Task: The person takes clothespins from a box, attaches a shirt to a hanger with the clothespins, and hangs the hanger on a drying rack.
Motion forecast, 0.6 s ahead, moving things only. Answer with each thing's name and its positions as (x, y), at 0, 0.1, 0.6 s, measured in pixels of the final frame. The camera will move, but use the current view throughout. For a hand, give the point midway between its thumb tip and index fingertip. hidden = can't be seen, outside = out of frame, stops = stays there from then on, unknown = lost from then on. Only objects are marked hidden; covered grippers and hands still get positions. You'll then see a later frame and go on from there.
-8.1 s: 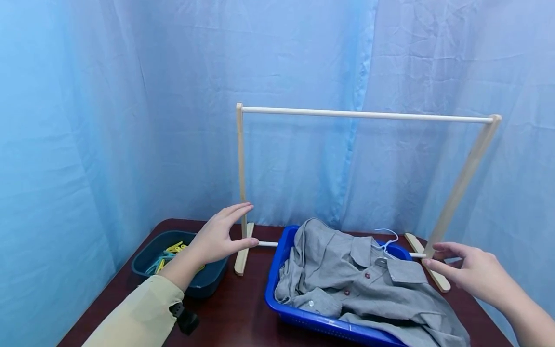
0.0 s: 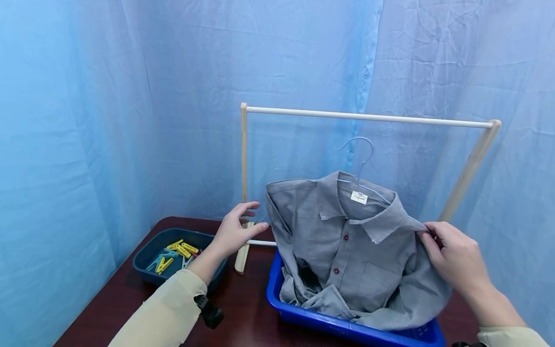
left hand: (269, 213) (268, 212) (256, 209)
right hand: (425, 228) (422, 227) (408, 223)

